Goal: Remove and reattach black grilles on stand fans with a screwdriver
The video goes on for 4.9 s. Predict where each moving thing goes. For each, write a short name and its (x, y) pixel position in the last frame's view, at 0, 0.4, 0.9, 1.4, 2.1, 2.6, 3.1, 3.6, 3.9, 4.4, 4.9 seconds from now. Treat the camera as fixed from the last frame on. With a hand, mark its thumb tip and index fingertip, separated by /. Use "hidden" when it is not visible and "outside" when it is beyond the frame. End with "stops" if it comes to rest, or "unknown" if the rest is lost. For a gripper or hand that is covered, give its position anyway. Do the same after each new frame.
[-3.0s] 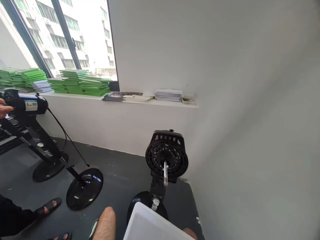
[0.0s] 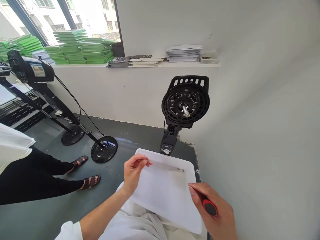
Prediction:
red-handled screwdriver: (206, 204) (178, 177) (186, 193) (232, 177) (221, 116) (217, 108) (221, 108) (215, 102) (217, 103) (243, 106) (316, 93)
small metal screw: (150, 163) (162, 166) (167, 182) (206, 157) (201, 109) hidden hidden hidden hidden hidden hidden
left hand: (146, 159)/(146, 159) (159, 164)/(160, 167) (166, 179)/(164, 159) (162, 139)/(154, 120) (183, 96)/(185, 79) (181, 96)/(181, 77) (181, 95)/(182, 77) (193, 105)/(200, 100) (195, 103)/(201, 101) (197, 103)/(200, 104) (198, 102)/(198, 102)
right hand: (193, 191)/(189, 189) (165, 170)/(163, 168) (170, 184)/(167, 187) (206, 155)/(204, 155) (204, 109)/(203, 112) (200, 104)/(205, 101) (196, 103)/(202, 91) (194, 100)/(202, 90) (196, 99)/(202, 89) (234, 87)/(232, 94) unknown

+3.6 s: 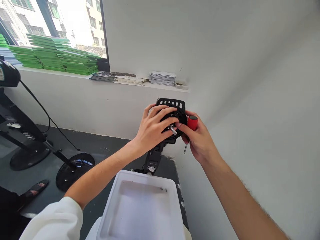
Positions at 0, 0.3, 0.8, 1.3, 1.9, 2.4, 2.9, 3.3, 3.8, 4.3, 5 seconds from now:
red-handled screwdriver: (191, 125) (193, 126) (212, 132) (263, 137) (234, 135) (222, 135) (209, 129) (210, 123) (213, 126) (217, 134) (220, 139)
left hand: (174, 127)/(179, 122) (175, 125)/(180, 122) (178, 125)/(179, 126) (178, 124)/(178, 123) (177, 122)/(177, 121) (175, 120)/(174, 105) (172, 123)/(170, 100) (165, 130)/(176, 96) stops
right hand: (175, 122)/(180, 112) (177, 122)/(180, 112) (206, 116)/(203, 120) outside/(246, 134) (262, 128)/(223, 137) (211, 134)/(251, 142) (207, 129)/(220, 123) (206, 126)/(223, 116) (206, 127)/(219, 117) (215, 134)/(237, 135) (212, 138)/(248, 147)

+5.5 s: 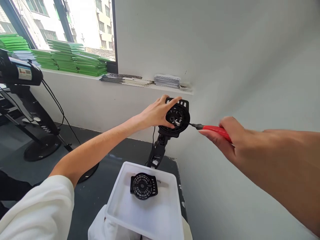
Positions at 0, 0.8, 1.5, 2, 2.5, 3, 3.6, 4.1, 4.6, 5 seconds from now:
red-handled screwdriver: (213, 131) (216, 127) (216, 127) (215, 126) (211, 124) (214, 125) (208, 132) (210, 130) (243, 191) (185, 206)
black plastic fan grille: (176, 117) (175, 117) (175, 117) (174, 116) (175, 117) (175, 116) (174, 116) (176, 115) (171, 120) (171, 120)
left hand: (172, 127)/(181, 98) (170, 128)/(181, 99) (171, 128)/(180, 99) (170, 127)/(179, 98) (170, 128)/(180, 98) (170, 127)/(179, 98) (171, 126)/(179, 97) (171, 126)/(179, 98) (145, 156)/(147, 143) (134, 216)/(138, 205)
right hand: (210, 133)/(233, 144) (210, 130)/(231, 133) (213, 127)/(224, 122) (211, 124)/(224, 123) (208, 124)/(219, 122) (212, 125)/(223, 123) (205, 135)/(216, 128) (205, 132)/(225, 140) (222, 195)/(230, 195) (181, 203)/(184, 201)

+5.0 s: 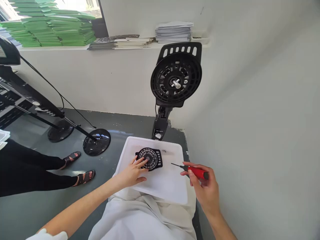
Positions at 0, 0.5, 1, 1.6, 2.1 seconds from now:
red-handled screwdriver: (195, 172) (171, 183) (174, 185) (175, 188) (171, 193)
black plastic fan grille: (149, 159) (150, 170) (158, 171) (130, 142) (151, 171)
left hand: (145, 179)/(148, 171) (141, 150)/(143, 151) (151, 165)/(153, 154) (121, 140)/(115, 134) (146, 178)/(154, 174)
right hand: (191, 169)/(194, 168) (170, 181)/(166, 179) (172, 181)/(168, 179) (172, 183)/(169, 184) (166, 186)/(168, 191)

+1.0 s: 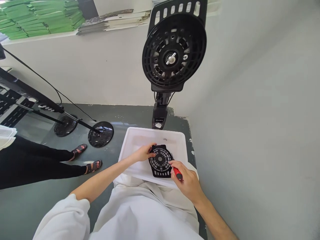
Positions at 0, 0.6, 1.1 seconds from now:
red-handled screwdriver: (177, 173) (178, 176) (174, 180)
black plastic fan grille: (161, 160) (129, 133) (152, 161)
left hand: (154, 154)/(156, 144) (120, 131)/(114, 126) (148, 167)/(155, 163)
right hand: (174, 169)/(171, 167) (174, 171)/(172, 172) (169, 174)/(171, 179)

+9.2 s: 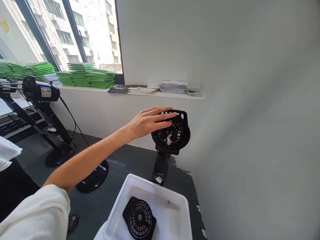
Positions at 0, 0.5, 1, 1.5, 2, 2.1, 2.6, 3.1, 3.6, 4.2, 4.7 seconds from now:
red-handled screwdriver: hidden hidden hidden (209, 154) (204, 151) (203, 149) (183, 118) (181, 121) (188, 115) (189, 114) (195, 116)
left hand: (165, 123)/(170, 126) (169, 127)/(172, 124) (168, 126)/(173, 124) (168, 125)/(172, 123) (168, 125)/(172, 123) (168, 125)/(172, 123) (166, 125)/(173, 122) (164, 124)/(174, 119) (165, 123)/(172, 119) (167, 113)/(173, 106) (169, 111)/(176, 108)

